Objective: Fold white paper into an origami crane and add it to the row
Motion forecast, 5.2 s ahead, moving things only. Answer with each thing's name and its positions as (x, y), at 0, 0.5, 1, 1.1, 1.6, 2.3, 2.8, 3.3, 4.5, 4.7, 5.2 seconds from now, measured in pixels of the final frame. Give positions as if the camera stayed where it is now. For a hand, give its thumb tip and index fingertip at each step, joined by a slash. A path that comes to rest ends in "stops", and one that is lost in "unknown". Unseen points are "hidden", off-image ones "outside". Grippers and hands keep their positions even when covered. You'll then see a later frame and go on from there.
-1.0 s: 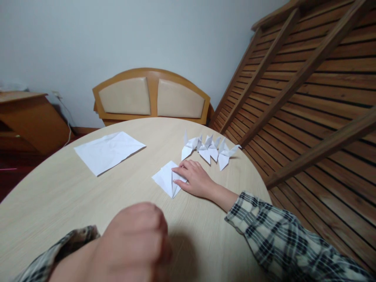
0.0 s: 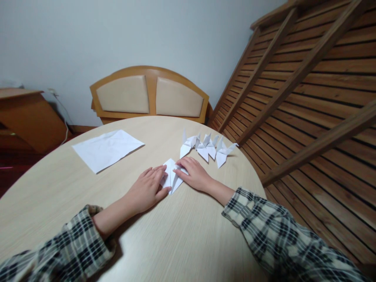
left hand: (170, 188)/(168, 175) (172, 187)/(170, 168) (164, 174)/(163, 170) (161, 174)/(161, 173) (151, 179)/(163, 175) (156, 179)/(161, 175) (156, 179)/(161, 175) (156, 178)/(161, 175) (154, 178)/(160, 175) (155, 178)/(160, 174) (156, 176)/(162, 170)

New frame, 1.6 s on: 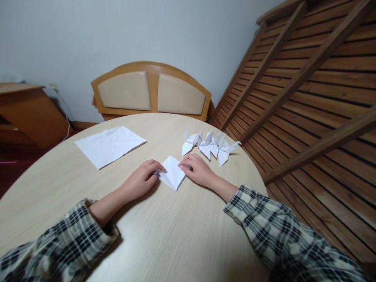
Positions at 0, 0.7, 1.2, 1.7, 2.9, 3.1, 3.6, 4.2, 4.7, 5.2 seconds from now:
right hand: (181, 167)/(178, 167) (180, 167)/(178, 167) (181, 167)/(178, 167) (181, 167)/(178, 167) (179, 170)/(176, 168) (179, 171)/(175, 169) (179, 171)/(175, 169) (185, 173)/(173, 164) (180, 176)/(173, 162) (184, 170)/(175, 168)

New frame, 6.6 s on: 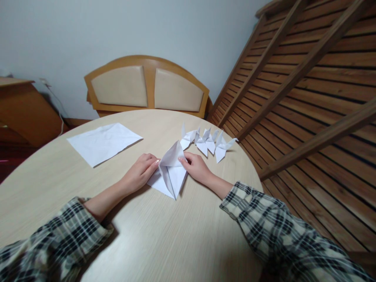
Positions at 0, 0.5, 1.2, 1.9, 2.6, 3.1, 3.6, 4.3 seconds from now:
partly folded white origami paper: (170, 172) (169, 175) (169, 178) (170, 183) (170, 184) (170, 184) (170, 179) (169, 173)
left hand: (159, 162)/(162, 169) (162, 166)/(161, 173) (165, 169)/(159, 174) (167, 175)/(163, 175) (166, 176)/(166, 174) (166, 175)/(164, 175) (163, 168)/(161, 172) (160, 165)/(158, 172)
right hand: (179, 159)/(180, 164) (177, 161)/(175, 165) (175, 163)/(173, 163) (174, 164)/(170, 166) (171, 166)/(166, 168) (169, 166)/(168, 163) (181, 151)/(174, 154) (180, 165)/(177, 163)

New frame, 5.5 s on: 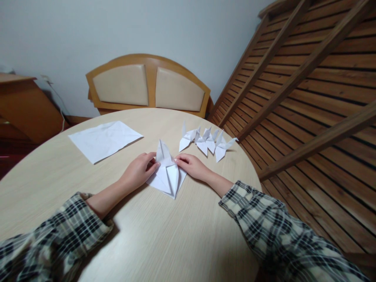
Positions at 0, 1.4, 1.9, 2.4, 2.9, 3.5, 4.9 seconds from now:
partly folded white origami paper: (168, 172) (168, 178) (168, 182) (167, 180) (170, 173) stops
left hand: (158, 163)/(159, 162) (160, 171)/(171, 157) (161, 170)/(168, 154) (160, 163)/(160, 141) (163, 170)/(167, 151) (164, 170)/(166, 158) (169, 191)/(167, 161)
right hand: (175, 161)/(174, 165) (172, 166)/(175, 171) (171, 170)/(176, 174) (171, 170)/(177, 174) (174, 165)/(179, 168) (172, 168)/(172, 158) (170, 180)/(169, 164)

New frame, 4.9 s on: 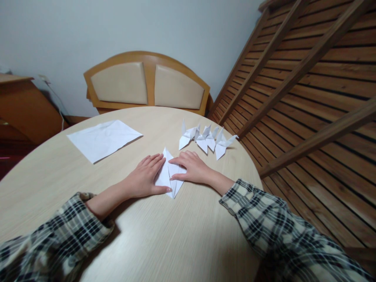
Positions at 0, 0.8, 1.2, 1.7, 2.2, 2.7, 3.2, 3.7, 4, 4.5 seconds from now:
partly folded white origami paper: (169, 174) (169, 174) (170, 174) (169, 174) (170, 174) (169, 173) (172, 166) (167, 160) (162, 156) (161, 158)
left hand: (169, 190)/(167, 160) (160, 165)/(166, 161) (161, 166)/(167, 161) (161, 166)/(166, 161) (160, 165)/(166, 161) (161, 164)/(163, 154) (162, 164)/(162, 151) (163, 161)/(170, 159) (167, 168)/(172, 157) (160, 157)/(166, 156)
right hand: (170, 179)/(169, 163) (178, 162)/(175, 161) (175, 164)/(176, 161) (175, 164)/(176, 155) (181, 157)/(178, 160) (173, 163)/(177, 163) (177, 157)/(180, 155) (176, 157)/(170, 155) (175, 160)/(166, 149) (177, 159)/(176, 143)

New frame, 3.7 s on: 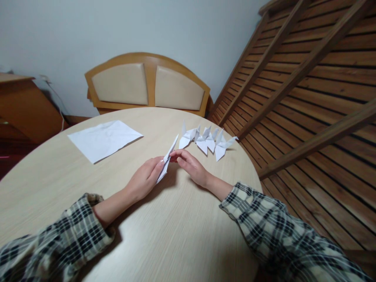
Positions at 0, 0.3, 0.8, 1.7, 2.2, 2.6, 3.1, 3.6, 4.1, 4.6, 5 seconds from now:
partly folded white origami paper: (167, 161) (162, 157) (162, 159) (168, 165) (170, 169) stops
left hand: (164, 162)/(170, 160) (167, 169)/(172, 158) (160, 158)/(166, 157) (163, 161)/(162, 150) (162, 163)/(160, 149) (160, 163)/(161, 150) (164, 173)/(172, 165) (169, 181)/(169, 165) (168, 177)/(168, 163) (169, 180)/(170, 164) (169, 183)/(173, 168)
right hand: (176, 159)/(170, 156) (175, 161)/(167, 150) (177, 160)/(176, 144) (177, 156)/(180, 162) (176, 160)/(181, 166) (174, 162)/(180, 167) (175, 163)/(180, 166) (177, 161)/(176, 157) (185, 160)/(177, 162) (184, 163)/(178, 167) (185, 166)/(178, 168)

